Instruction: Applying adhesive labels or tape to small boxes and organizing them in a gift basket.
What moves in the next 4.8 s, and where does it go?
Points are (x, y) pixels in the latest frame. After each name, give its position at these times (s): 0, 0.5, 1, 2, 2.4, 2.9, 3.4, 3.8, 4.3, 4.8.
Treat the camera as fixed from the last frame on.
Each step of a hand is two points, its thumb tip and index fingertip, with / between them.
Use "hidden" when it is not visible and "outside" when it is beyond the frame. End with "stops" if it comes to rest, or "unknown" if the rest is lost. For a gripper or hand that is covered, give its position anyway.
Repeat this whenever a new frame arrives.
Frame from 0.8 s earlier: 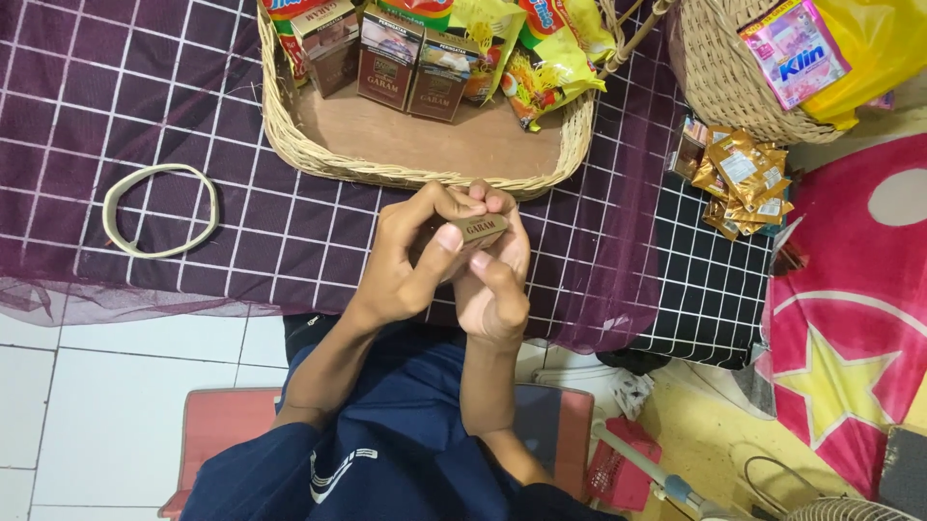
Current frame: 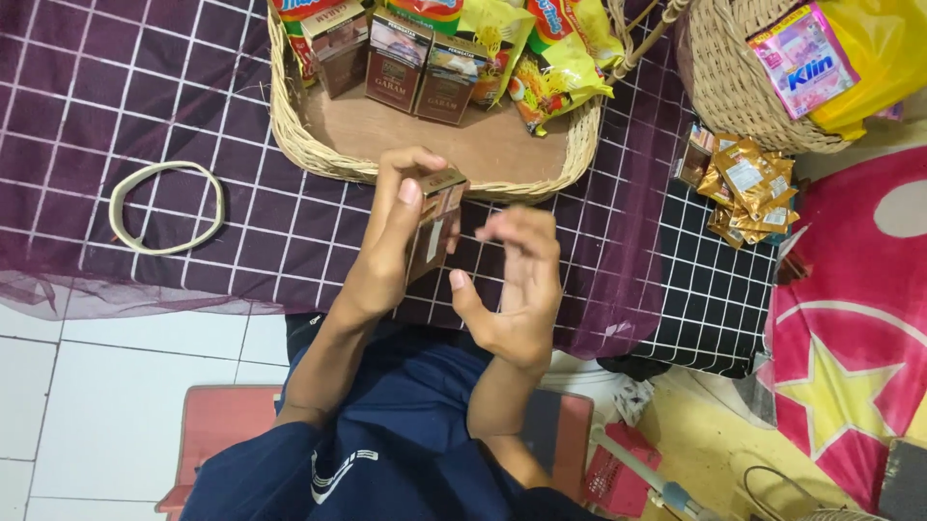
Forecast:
brown and gold cigarette box: (436, 223) (442, 232) (453, 254) (443, 227) (446, 226) (450, 230) stops
left hand: (409, 188)/(438, 171) (426, 193)/(461, 180) (431, 193)/(476, 194) (408, 183)/(481, 182) (404, 188)/(470, 184) (417, 199)/(475, 199) (423, 196)/(471, 191) stops
right hand: (452, 270)/(499, 224) (434, 265)/(478, 240) (467, 245)/(476, 199) (456, 231)/(483, 204) (429, 270)/(473, 233) (437, 268)/(491, 230) (435, 269)/(502, 227) stops

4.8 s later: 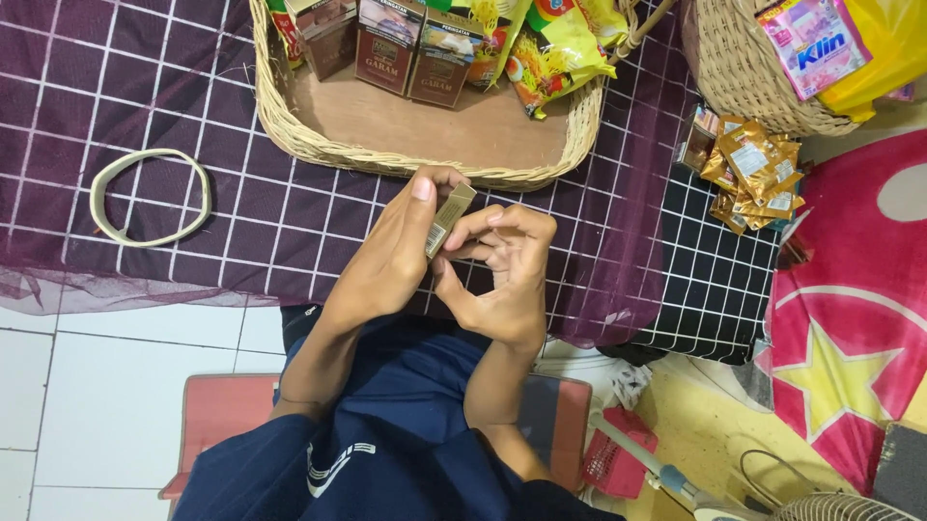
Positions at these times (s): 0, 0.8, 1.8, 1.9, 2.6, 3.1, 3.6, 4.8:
left hand: (418, 183)/(467, 183) (431, 189)/(477, 178) (422, 192)/(473, 177) (417, 187)/(479, 178) (416, 183)/(477, 172) (417, 180)/(484, 179) (417, 182)/(491, 189) (392, 178)/(464, 161)
right hand: (434, 259)/(494, 214) (441, 265)/(490, 231) (443, 260)/(493, 261) (444, 264)/(497, 263) (440, 260)/(486, 268) (445, 261)/(484, 275) (447, 265)/(488, 280) (455, 263)/(483, 270)

